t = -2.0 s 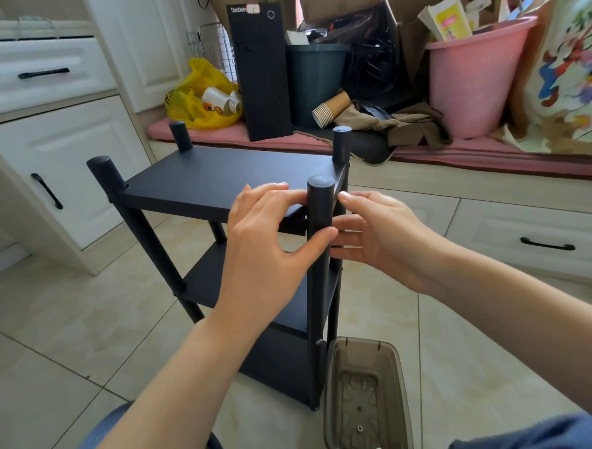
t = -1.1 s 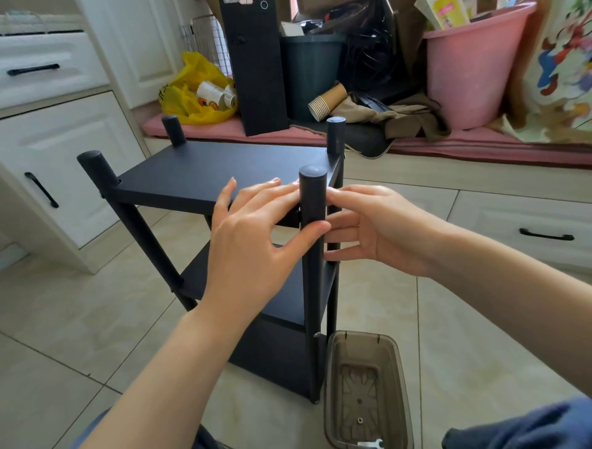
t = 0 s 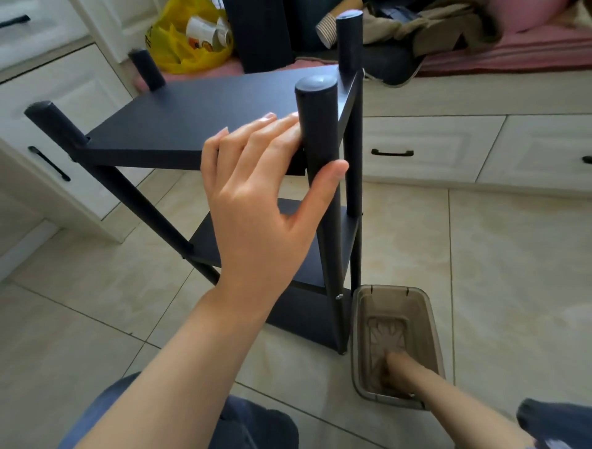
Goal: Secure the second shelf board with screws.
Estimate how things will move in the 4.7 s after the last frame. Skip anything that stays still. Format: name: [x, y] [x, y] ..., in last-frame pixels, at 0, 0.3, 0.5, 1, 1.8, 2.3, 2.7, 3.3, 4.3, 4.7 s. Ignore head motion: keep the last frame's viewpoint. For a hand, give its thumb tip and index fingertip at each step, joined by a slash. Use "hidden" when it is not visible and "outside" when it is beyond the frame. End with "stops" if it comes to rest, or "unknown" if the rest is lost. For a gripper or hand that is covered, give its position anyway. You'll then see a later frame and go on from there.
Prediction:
black three-tier shelf rack: [264, 222] [272, 218] [274, 217] [270, 222] [241, 244] [231, 230] [204, 209] [183, 254] [275, 276] [277, 283]
left hand: [333, 152]/[307, 134] [331, 150]/[310, 140] [332, 152]/[308, 140] [330, 150]/[308, 138] [338, 149]/[315, 125] [312, 131]/[299, 99] [179, 37]/[171, 21] [30, 170]/[21, 176] [181, 323]/[171, 323] [192, 355]/[179, 345]
right hand: [385, 372]/[388, 367] [388, 355]/[384, 355] [388, 360]/[384, 352] [384, 359]/[380, 356] [396, 230]/[374, 244] [336, 214]/[318, 238] [262, 143]/[257, 165] [174, 177]/[175, 185] [238, 258]/[251, 265] [241, 281]/[256, 287]

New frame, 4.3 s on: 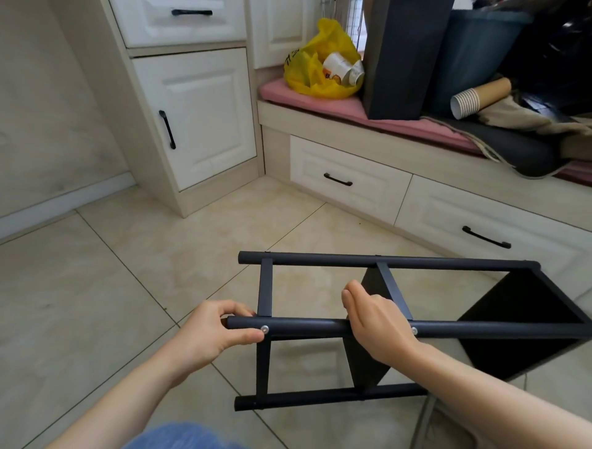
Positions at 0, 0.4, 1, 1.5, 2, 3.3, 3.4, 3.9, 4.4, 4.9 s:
black three-tier shelf rack: [379, 329] [374, 337] [367, 335] [360, 331] [353, 327] [349, 324] [350, 324] [354, 326] [354, 323] [350, 320]
left hand: [265, 336]/[253, 330] [259, 374]/[249, 357] [271, 370]/[245, 357] [269, 373]/[246, 357] [272, 399]/[244, 367] [267, 384]/[255, 334] [269, 381]/[265, 323] [271, 376]/[269, 322] [273, 374]/[270, 321] [272, 371]/[267, 318]
right hand: [343, 292]/[348, 304] [334, 317]/[342, 328] [314, 318]/[320, 321] [278, 260]/[282, 275] [251, 265]/[260, 280] [250, 271]/[259, 286] [250, 271]/[260, 286] [250, 268]/[254, 276] [284, 339]/[276, 335] [272, 358]/[265, 361]

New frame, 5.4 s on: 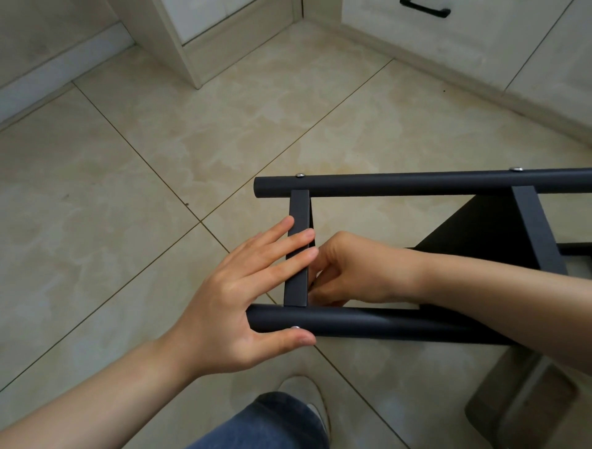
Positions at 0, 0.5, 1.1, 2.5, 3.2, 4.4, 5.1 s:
right hand: [309, 297]/[301, 299] [309, 301]/[300, 301] [308, 298]/[301, 296] [297, 284]/[300, 300] [303, 293]/[306, 301] [306, 297]/[302, 305] [302, 293]/[300, 305]

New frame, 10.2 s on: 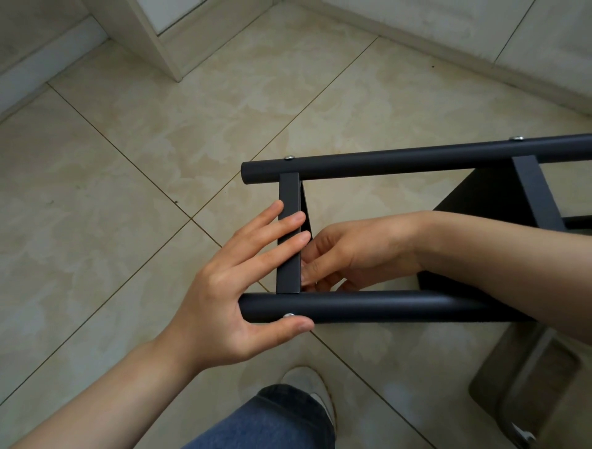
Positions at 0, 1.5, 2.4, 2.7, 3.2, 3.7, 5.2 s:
black three-tier shelf rack: [475, 228] [531, 272] [576, 207] outside hidden hidden hidden
left hand: [317, 305]/[301, 231] [303, 308]/[271, 220] [318, 204]/[269, 72] [302, 45]/outside unknown
right hand: [296, 282]/[290, 298] [454, 310]/[359, 258] [515, 189]/[446, 123] [565, 67]/outside unknown

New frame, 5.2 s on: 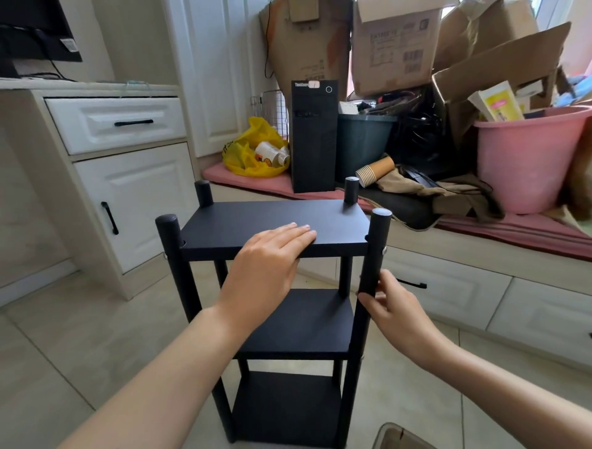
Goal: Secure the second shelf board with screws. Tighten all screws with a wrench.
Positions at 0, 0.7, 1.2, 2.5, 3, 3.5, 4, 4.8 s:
black three-tier shelf rack: [291, 322] [278, 322] [307, 327] [328, 337] [349, 372] [362, 375] [353, 366] [355, 365]
left hand: [288, 261]/[308, 232] [202, 284]/[193, 262] [258, 318]/[258, 301] [355, 376]/[362, 367] [381, 362]/[381, 340] [407, 359]/[403, 337] [392, 335]/[389, 314] [393, 326]/[388, 302]
right hand: [361, 291]/[360, 284] [362, 273]/[362, 263] [395, 261]/[399, 260] [358, 322]/[351, 307] [390, 293]/[383, 271] [410, 300]/[404, 264] [419, 366]/[414, 358] outside

